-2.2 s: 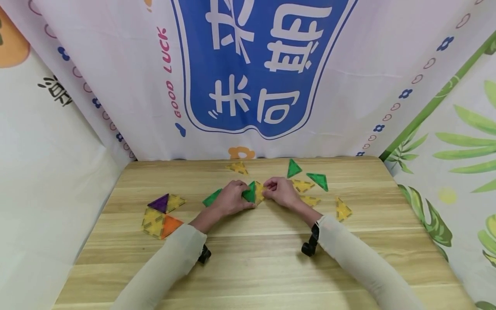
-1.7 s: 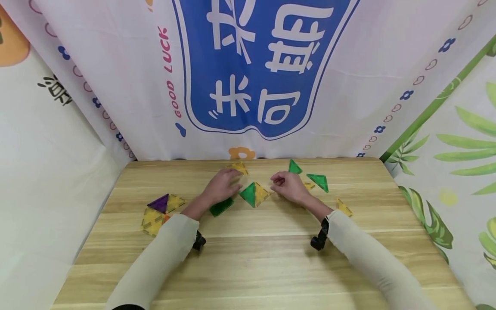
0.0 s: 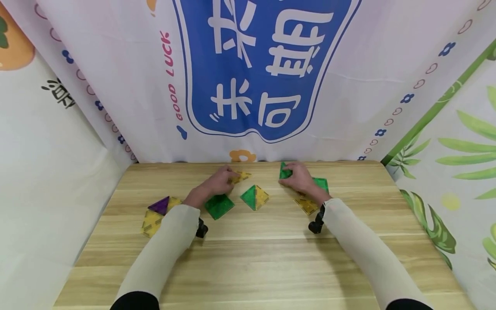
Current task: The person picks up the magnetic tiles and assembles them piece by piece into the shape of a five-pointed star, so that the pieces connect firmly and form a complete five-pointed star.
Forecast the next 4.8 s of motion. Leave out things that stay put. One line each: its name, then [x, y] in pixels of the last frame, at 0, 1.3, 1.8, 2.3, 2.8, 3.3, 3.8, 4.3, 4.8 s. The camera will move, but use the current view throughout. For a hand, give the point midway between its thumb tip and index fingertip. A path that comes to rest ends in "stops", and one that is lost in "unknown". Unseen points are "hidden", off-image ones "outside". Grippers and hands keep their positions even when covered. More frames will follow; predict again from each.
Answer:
green triangular magnetic tile: [284, 172] [260, 172] [249, 173] [247, 174] stops
left hand: [230, 180] [229, 179] [230, 179] [230, 179] [229, 176] [249, 177] [272, 183] [289, 185] [295, 187]
right hand: [274, 175] [250, 176] [239, 177] [238, 178] [239, 177] [261, 175] [290, 179] [311, 181] [315, 185]

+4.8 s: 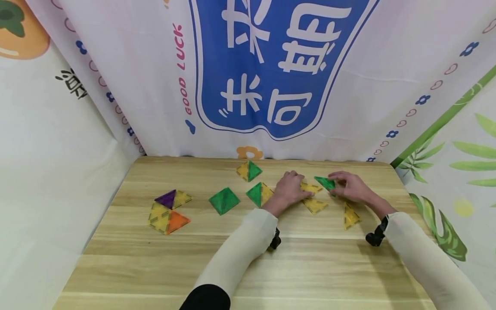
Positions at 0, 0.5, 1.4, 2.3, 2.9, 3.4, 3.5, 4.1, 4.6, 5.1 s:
yellow triangular magnetic tile: [311, 188] [311, 188] [293, 185] [276, 182] [279, 182] stops
green triangular magnetic tile: [326, 183] [327, 183] [318, 179] [292, 177] stops
left hand: [301, 186] [300, 187] [283, 183] [268, 178] [271, 178] [272, 177] [273, 177] [281, 180] [304, 201] [312, 207]
right hand: [322, 185] [322, 185] [313, 182] [286, 179] [283, 179] [282, 180] [282, 180] [295, 181] [316, 195] [334, 210]

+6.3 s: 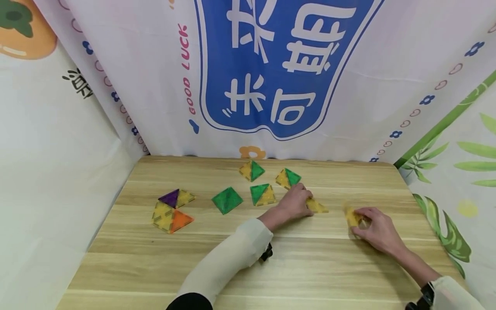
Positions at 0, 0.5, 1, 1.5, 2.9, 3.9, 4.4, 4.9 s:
yellow triangular magnetic tile: [353, 218] [346, 220] [345, 218] [330, 210] [317, 207] stops
left hand: [306, 205] [304, 205] [302, 205] [301, 204] [292, 203] [224, 195] [184, 199] [170, 201]
right hand: [345, 220] [341, 222] [341, 219] [326, 212] [310, 209] [247, 235] [214, 244] [189, 249]

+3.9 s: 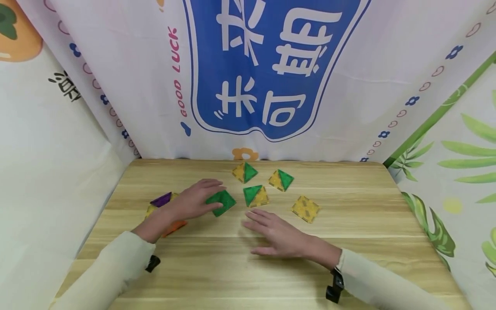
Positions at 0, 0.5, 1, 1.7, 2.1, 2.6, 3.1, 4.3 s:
joined purple, orange and yellow magnetic tiles: [164, 209] [164, 209] [164, 209] [168, 215] [173, 226] [189, 238] [217, 252] [262, 237]
left hand: [217, 197] [177, 202] [162, 204] [164, 211] [169, 221] [183, 232] [206, 242] [244, 231]
right hand: [241, 236] [207, 247] [182, 252] [172, 249] [184, 257] [203, 267] [232, 271] [267, 236]

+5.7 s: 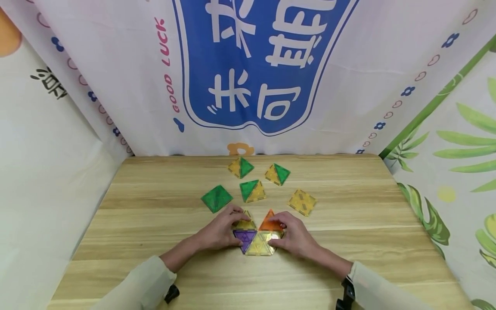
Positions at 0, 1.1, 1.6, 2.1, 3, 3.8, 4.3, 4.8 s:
left hand: [240, 233] [239, 227] [245, 229] [249, 232] [250, 231] [242, 190] stops
right hand: [261, 232] [264, 228] [262, 229] [261, 228] [256, 231] [252, 192] stops

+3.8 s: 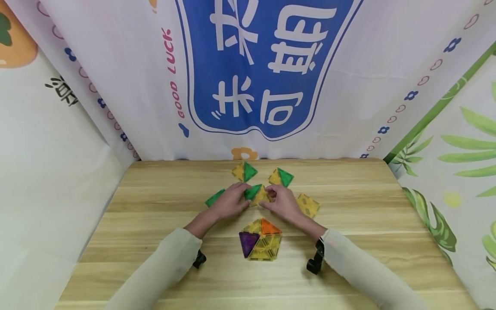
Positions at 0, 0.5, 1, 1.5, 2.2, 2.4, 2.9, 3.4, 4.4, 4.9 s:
green triangular magnetic tile: [252, 191] [252, 192] [253, 195] [254, 199] [265, 207] [267, 212] [270, 217] [269, 217] [274, 223] [276, 225]
yellow triangular magnetic tile: [260, 197] [260, 197] [262, 200] [262, 202] [273, 213] [276, 219] [276, 224] [276, 225] [279, 233] [279, 235]
left hand: [245, 194] [244, 195] [247, 195] [246, 195] [258, 203] [260, 206] [262, 213] [255, 217] [250, 231] [238, 215]
right hand: [255, 197] [255, 196] [254, 197] [256, 199] [269, 210] [272, 213] [272, 220] [271, 217] [275, 226] [262, 211]

